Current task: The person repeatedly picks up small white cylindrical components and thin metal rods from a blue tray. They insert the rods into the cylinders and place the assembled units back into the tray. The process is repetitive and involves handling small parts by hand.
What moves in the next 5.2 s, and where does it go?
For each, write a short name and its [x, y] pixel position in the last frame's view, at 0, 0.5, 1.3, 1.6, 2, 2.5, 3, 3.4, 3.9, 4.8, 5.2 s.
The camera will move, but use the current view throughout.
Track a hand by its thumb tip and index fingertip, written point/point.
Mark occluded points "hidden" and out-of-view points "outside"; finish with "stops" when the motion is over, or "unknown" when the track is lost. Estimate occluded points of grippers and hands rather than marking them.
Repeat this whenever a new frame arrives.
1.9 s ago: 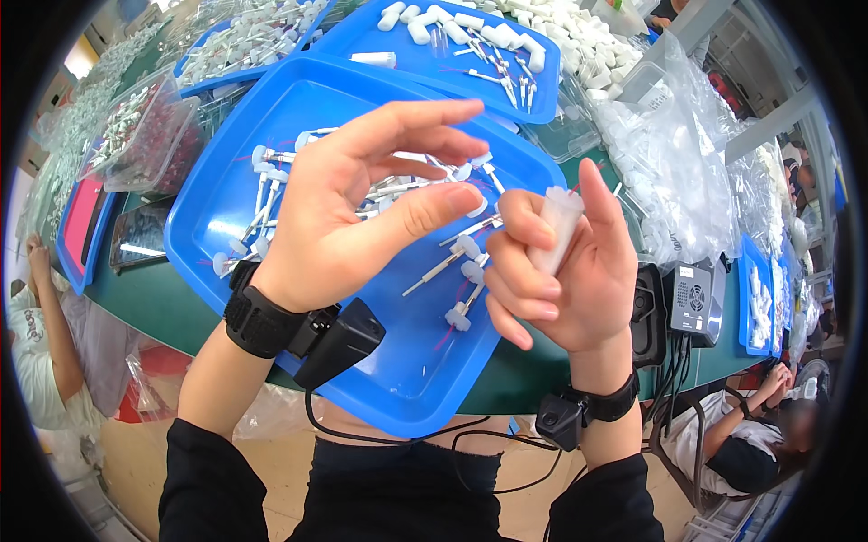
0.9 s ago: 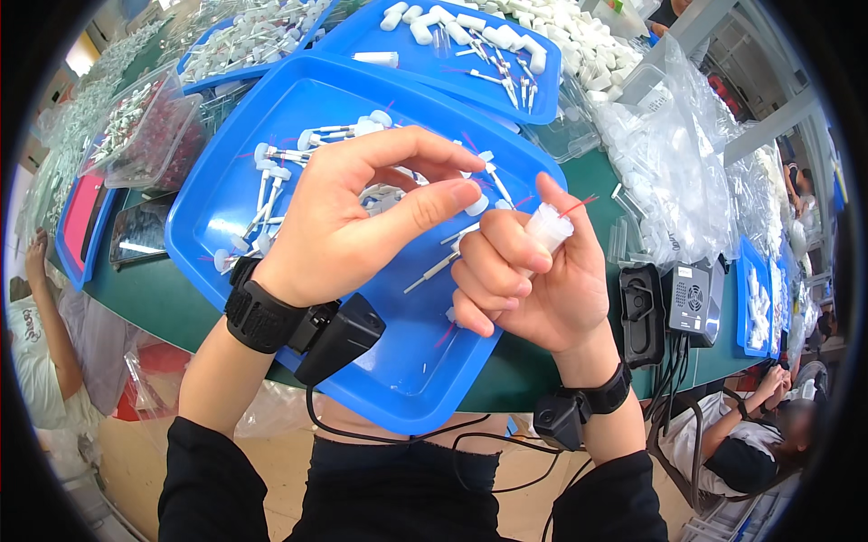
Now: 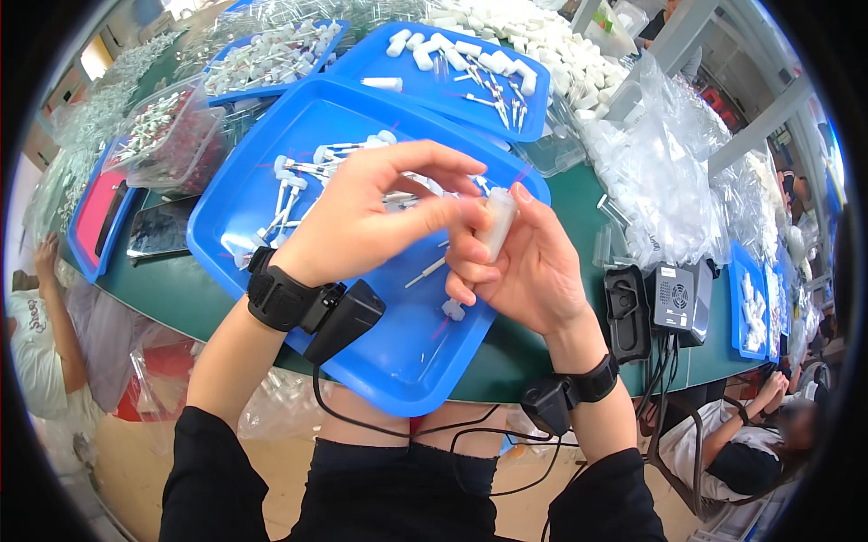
assembled white cartridge with red wires: [495, 224] [146, 258] hidden hidden hidden hidden hidden hidden hidden hidden hidden
thin rod with cap and red wires: [431, 270] [431, 270] [431, 270] [431, 270] [419, 273] [514, 182] [479, 149] [476, 149] [477, 152] [475, 156] [480, 169]
white cylinder: hidden hidden hidden hidden hidden hidden hidden [495, 72] [576, 169] [544, 195] [533, 185]
left hand: [455, 203]/[478, 172] [97, 311]/[106, 190] [272, 359]/[264, 353] [270, 371]/[256, 362] [181, 441]/[225, 387] [458, 150]/[490, 154] [438, 158]/[451, 138] [437, 158]/[452, 142] [434, 147]/[449, 131] [441, 162]/[443, 137] [452, 188]/[454, 156]
right hand: [532, 179]/[472, 217] [612, 165]/[479, 159] [588, 162]/[527, 167] [474, 235]/[472, 219] [443, 274]/[437, 263] [509, 202]/[513, 178] [536, 78]/[543, 63] [489, 81]/[494, 66] [572, 158]/[573, 165] [530, 213]/[536, 177] [527, 208]/[533, 172]

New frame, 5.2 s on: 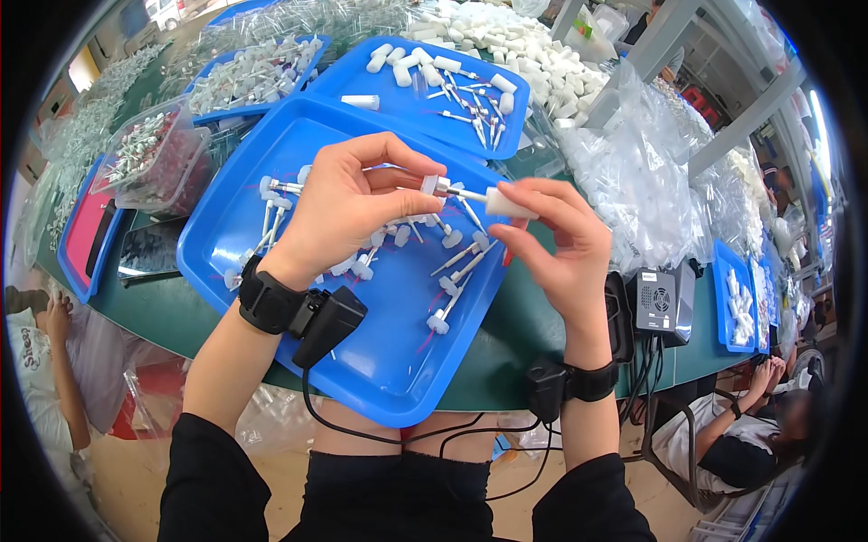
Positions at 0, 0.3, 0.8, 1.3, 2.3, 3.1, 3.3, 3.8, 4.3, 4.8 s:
thin rod with cap and red wires: [458, 192] [453, 211] [456, 220] [443, 181] [437, 183] [449, 199] [451, 207] [419, 180] [421, 181] [436, 181]
white cylinder: [511, 203] [489, 218] [485, 223] [470, 191] [472, 187] [478, 214] [479, 222] [457, 186] [457, 188] [468, 192]
clear tube: [593, 222] [593, 222] [593, 222] [580, 214] [545, 194] [504, 221] [507, 231] [552, 194] [520, 204] [498, 202]
left hand: [432, 209]/[434, 178] [440, 224]/[445, 192] [439, 231]/[449, 201] [438, 203]/[446, 166] [417, 173]/[440, 157] [438, 218]/[450, 185] [443, 226]/[455, 197] [434, 200]/[438, 163] [442, 191]/[444, 170] [441, 195]/[449, 176]
right hand: [506, 226]/[511, 190] [486, 235]/[495, 196] [486, 242]/[494, 212] [555, 204]/[553, 170] [555, 195]/[532, 164] [478, 239]/[493, 194] [477, 252]/[495, 206] [561, 201]/[553, 173] [509, 224]/[518, 187] [497, 224]/[508, 194]

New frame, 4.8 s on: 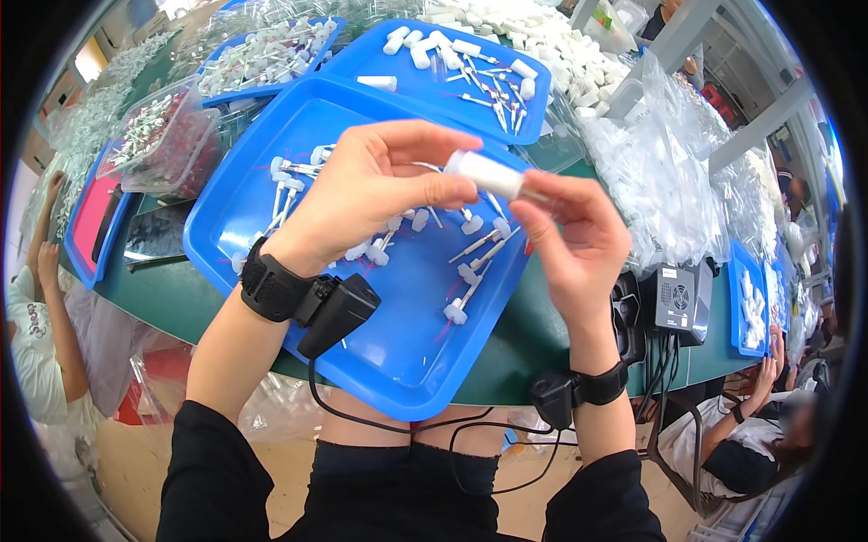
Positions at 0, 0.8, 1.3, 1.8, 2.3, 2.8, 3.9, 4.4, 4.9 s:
thin rod with cap and red wires: [458, 164] [482, 187] [485, 194] [489, 183] [481, 193] [482, 188] [486, 206] [487, 200] [481, 205]
white cylinder: [492, 176] [513, 199] [517, 208] [526, 197] [519, 205] [519, 205] [525, 214] [525, 213] [513, 218]
clear tube: [522, 188] [523, 203] [526, 211] [534, 200] [527, 206] [527, 207] [531, 214] [531, 213] [519, 218]
left hand: [465, 178]/[473, 159] [459, 194]/[477, 172] [459, 203]/[486, 175] [472, 209]/[491, 158] [465, 213]/[477, 173] [466, 205]/[488, 165] [470, 223]/[490, 186] [463, 211]/[491, 179] [466, 228]/[474, 188]
right hand: [521, 211]/[534, 180] [511, 214]/[513, 185] [510, 224]/[522, 190] [512, 220]/[528, 180] [508, 218]/[525, 184] [499, 225]/[524, 189] [514, 233]/[528, 194] [505, 226]/[528, 194] [499, 227]/[518, 203]

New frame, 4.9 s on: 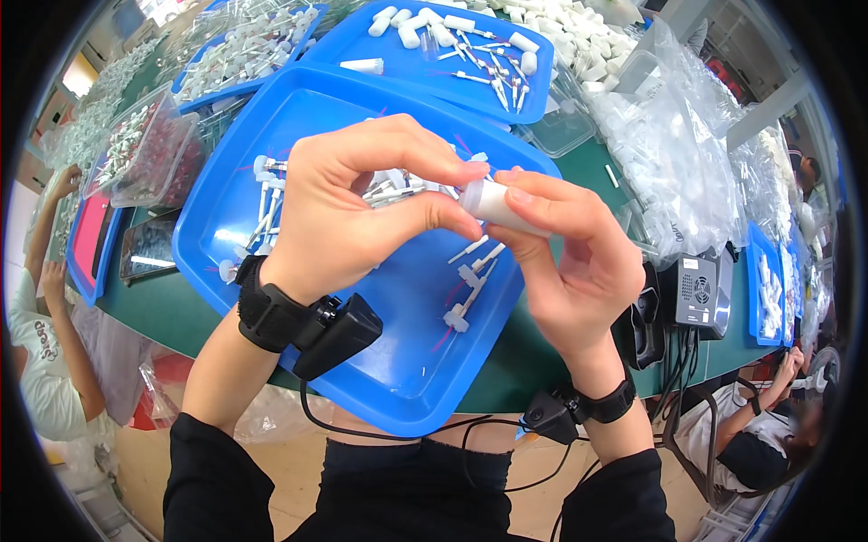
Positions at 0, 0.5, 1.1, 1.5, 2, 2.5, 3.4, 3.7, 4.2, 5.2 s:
thin rod with cap and red wires: [475, 198] [565, 175] [556, 194] [564, 225] [552, 211] [534, 215] [474, 248] [471, 254] [174, 408] hidden
white cylinder: [513, 211] [551, 210] [552, 224] [552, 245] [550, 241] [531, 250] [485, 261] [506, 272] [192, 396] hidden
clear tube: [519, 214] [550, 214] [550, 228] [550, 248] [550, 244] [529, 254] [486, 262] [510, 275] [195, 393] hidden
thin rod with cap and red wires: [484, 262] [484, 262] [484, 262] [484, 262] [484, 262] [484, 262] [484, 262] [484, 262] [484, 262] [470, 231]
left hand: [459, 225]/[465, 178] [445, 124]/[452, 72] [421, 123]/[455, 113] [420, 121]/[452, 119] [416, 114]/[454, 122] [468, 203]/[480, 139] [459, 276]/[486, 225] [460, 285]/[480, 229] [187, 414]/[165, 400] [346, 348]/[367, 258]
right hand: [498, 221]/[517, 195] [568, 179]/[534, 198] [580, 165]/[560, 235] [569, 176]/[559, 250] [558, 180]/[567, 245] [610, 153]/[518, 232] [493, 242]/[478, 280] [540, 218]/[465, 261] [605, 140]/[546, 160] [473, 249]/[477, 212]

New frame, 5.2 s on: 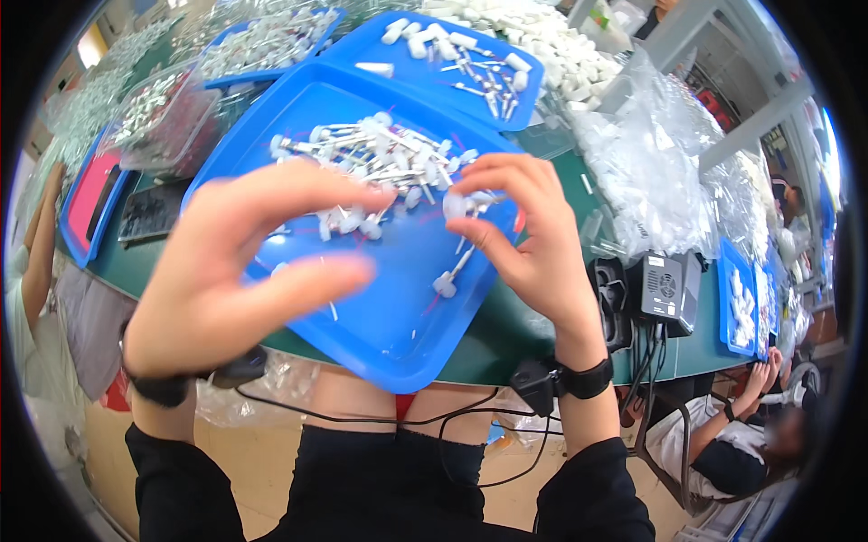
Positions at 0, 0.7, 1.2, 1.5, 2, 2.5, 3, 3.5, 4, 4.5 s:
thin rod with cap and red wires: [464, 205] [471, 135] [469, 118] [455, 97] [468, 123] [471, 141] [471, 132] [458, 149] [457, 152] [437, 140]
white cylinder: [519, 81] [519, 81] [531, 77] [540, 62] [528, 143] [531, 159] [517, 146] [503, 158] [490, 163] [473, 145]
clear tube: hidden [585, 200] hidden hidden hidden hidden hidden hidden [547, 199] [547, 168]
left hand: [360, 275]/[384, 206] [434, 132]/[452, 112] [425, 126]/[440, 100] [410, 101]/[423, 77] [426, 131]/[433, 99] [432, 154]/[444, 124] [440, 154]/[443, 128] [452, 168]/[449, 123] [451, 173]/[456, 134] [455, 164]/[453, 130]
right hand: [463, 226]/[470, 192] [586, 209]/[599, 199] [512, 79]/[535, 77] [536, 47]/[544, 52] [544, 160]/[529, 138] [529, 173]/[527, 147] [528, 164]/[524, 143] [509, 181]/[516, 149] [499, 186]/[506, 152] [526, 170]/[540, 146]

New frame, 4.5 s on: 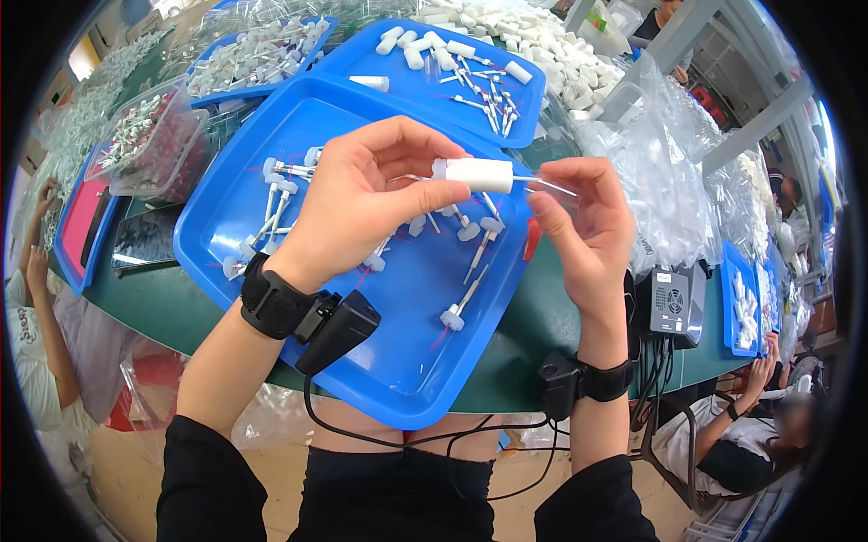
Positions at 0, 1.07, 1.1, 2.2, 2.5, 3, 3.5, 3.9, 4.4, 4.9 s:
thin rod with cap and red wires: [442, 171] [453, 191] [460, 186] [463, 197] [468, 186] [464, 192] [492, 184] [544, 208] [548, 220] [556, 238]
white cylinder: [480, 175] [491, 201] [497, 196] [502, 205] [501, 202] [499, 204] [492, 203] [516, 216] [517, 214] [537, 218]
clear tube: [556, 195] [523, 210] [526, 203] [513, 209] [512, 207] [508, 210] [499, 213] [534, 237] [537, 240] [547, 252]
left hand: [461, 195]/[458, 157] [453, 207]/[464, 183] [450, 200]/[460, 175] [444, 207]/[464, 179] [453, 205]/[463, 168] [444, 210]/[463, 177] [470, 205]/[473, 118] [459, 164]/[469, 121] [444, 149]/[468, 137] [445, 156]/[473, 149]
right hand: [534, 198]/[548, 171] [491, 221]/[504, 190] [494, 215]/[507, 184] [495, 221]/[503, 185] [490, 225]/[508, 192] [485, 223]/[503, 196] [476, 218]/[476, 207] [563, 178]/[549, 249] [557, 190]/[552, 258] [561, 199]/[559, 270]

